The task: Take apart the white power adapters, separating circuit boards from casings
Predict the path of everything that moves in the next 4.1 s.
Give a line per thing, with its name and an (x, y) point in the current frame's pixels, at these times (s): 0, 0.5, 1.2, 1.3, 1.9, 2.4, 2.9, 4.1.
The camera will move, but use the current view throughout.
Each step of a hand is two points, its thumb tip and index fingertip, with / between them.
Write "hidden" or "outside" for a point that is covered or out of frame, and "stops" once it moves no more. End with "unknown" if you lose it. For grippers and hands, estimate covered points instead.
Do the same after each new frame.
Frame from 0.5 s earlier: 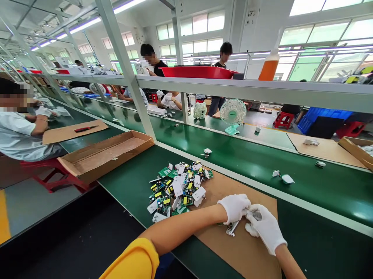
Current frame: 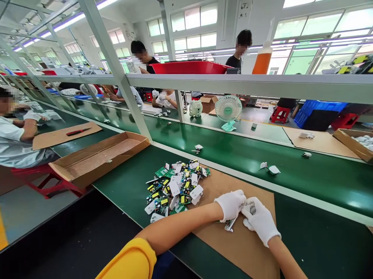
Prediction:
long white putty strip: (248, 207) (247, 205) (259, 211) (259, 213) (251, 207) (253, 206) (248, 210) hidden
white putty lump: (248, 224) (248, 224) (248, 224) (248, 224) (248, 224) (248, 224) (248, 224) (253, 213)
left hand: (242, 209)/(243, 209) (242, 207)/(240, 204) (245, 215)/(244, 200) (246, 219)/(244, 205) (244, 211)/(248, 196) (254, 208)/(245, 204) (246, 216)/(245, 209) (250, 216)/(245, 208)
right hand: (243, 209)/(246, 208) (252, 202)/(250, 199) (257, 198)/(253, 198) (253, 199)/(251, 198) (254, 200)/(250, 202) (252, 202)/(248, 197) (248, 211)/(249, 214) (253, 213)/(254, 222)

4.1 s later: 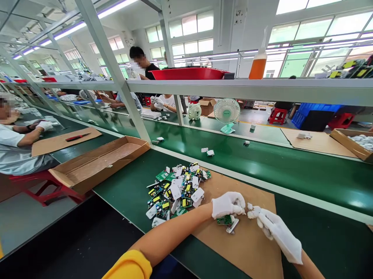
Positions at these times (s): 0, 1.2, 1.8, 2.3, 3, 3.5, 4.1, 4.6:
green circuit board with white plug cover: (227, 222) (227, 222) (227, 222) (228, 221) (232, 205) (239, 204) (235, 202) (237, 209)
white putty lump: (254, 214) (256, 213) (271, 218) hidden hidden hidden hidden hidden
left hand: (251, 217)/(246, 209) (253, 213)/(254, 207) (242, 203)/(244, 197) (223, 232)/(232, 216) (233, 193)/(242, 199) (236, 195)/(243, 202) (237, 206)/(235, 195) (239, 216)/(239, 203)
right hand: (254, 214)/(255, 223) (259, 209)/(257, 210) (263, 209)/(259, 210) (264, 218)/(258, 209) (245, 204)/(242, 199) (247, 202)/(248, 215) (246, 208)/(245, 204) (255, 206)/(247, 203)

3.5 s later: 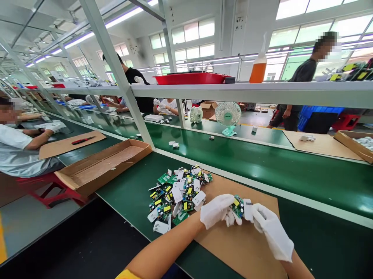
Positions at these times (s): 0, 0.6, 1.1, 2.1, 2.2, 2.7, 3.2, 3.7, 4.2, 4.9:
green circuit board with white plug cover: (241, 208) (237, 206) (238, 213) (239, 214) (239, 214) (238, 213) (237, 213) (246, 220) (240, 228) (238, 223)
left hand: (238, 199)/(245, 205) (239, 210)/(237, 198) (241, 220)/(241, 207) (240, 221)/(242, 205) (241, 222)/(242, 206) (238, 220)/(239, 205) (238, 219)/(238, 205) (247, 229)/(249, 212) (247, 243)/(255, 225) (250, 244)/(252, 217)
right hand: (249, 206)/(251, 219) (248, 212)/(247, 208) (258, 210)/(250, 207) (249, 215)/(248, 213) (249, 215)/(248, 210) (247, 216)/(243, 211) (244, 219)/(238, 211) (246, 221)/(235, 217) (245, 220)/(237, 215) (244, 220)/(235, 213)

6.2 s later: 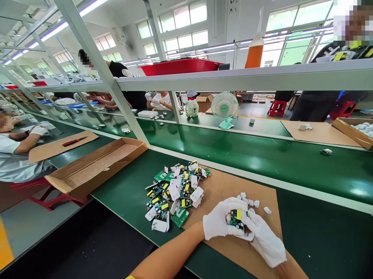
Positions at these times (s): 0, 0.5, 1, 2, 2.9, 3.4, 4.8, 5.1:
green circuit board with white plug cover: (237, 219) (241, 219) (238, 215) (236, 210) (233, 206) (236, 207) (237, 215) (237, 216)
left hand: (248, 247)/(251, 212) (246, 236)/(248, 211) (249, 234)/(247, 204) (243, 227)/(242, 201) (229, 200)/(234, 193) (237, 214)/(240, 193) (244, 225)/(244, 197) (243, 223)/(248, 204)
right hand: (243, 213)/(238, 208) (243, 213)/(238, 207) (247, 211)/(233, 212) (256, 206)/(247, 204) (253, 206)/(250, 196) (254, 208)/(252, 217) (247, 214)/(245, 209) (245, 217)/(239, 209)

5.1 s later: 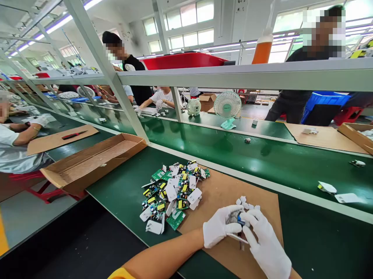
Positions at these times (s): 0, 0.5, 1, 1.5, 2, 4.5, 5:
green circuit board with white plug cover: (237, 222) (238, 222) (245, 218) (241, 220) (248, 216) (243, 222) (242, 218)
left hand: (243, 231)/(248, 209) (244, 231)/(245, 205) (241, 222)/(238, 194) (250, 223)/(249, 214) (247, 231)/(249, 216) (246, 226)/(250, 211) (245, 219)/(248, 207)
right hand: (245, 223)/(239, 214) (246, 222)/(239, 222) (250, 214)/(244, 204) (237, 224)/(239, 209) (245, 213)/(243, 204) (238, 222)/(236, 211) (243, 214)/(234, 214)

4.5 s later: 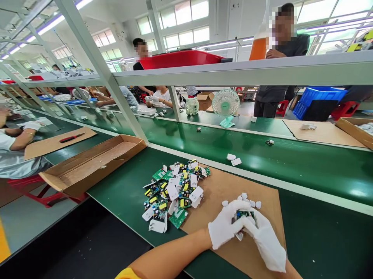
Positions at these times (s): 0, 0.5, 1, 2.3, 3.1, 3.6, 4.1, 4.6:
green circuit board with white plug cover: (245, 218) (244, 214) (243, 215) (243, 209) (219, 200) (238, 206) (242, 213) (244, 219)
left hand: (248, 222)/(251, 207) (246, 215)/(249, 203) (239, 214)/(245, 209) (250, 220)/(245, 198) (217, 189)/(222, 196) (237, 199)/(248, 202) (238, 206)/(248, 203) (239, 210)/(254, 225)
right hand: (240, 218)/(238, 207) (244, 210)/(235, 210) (252, 208)/(243, 200) (254, 211)/(244, 195) unknown

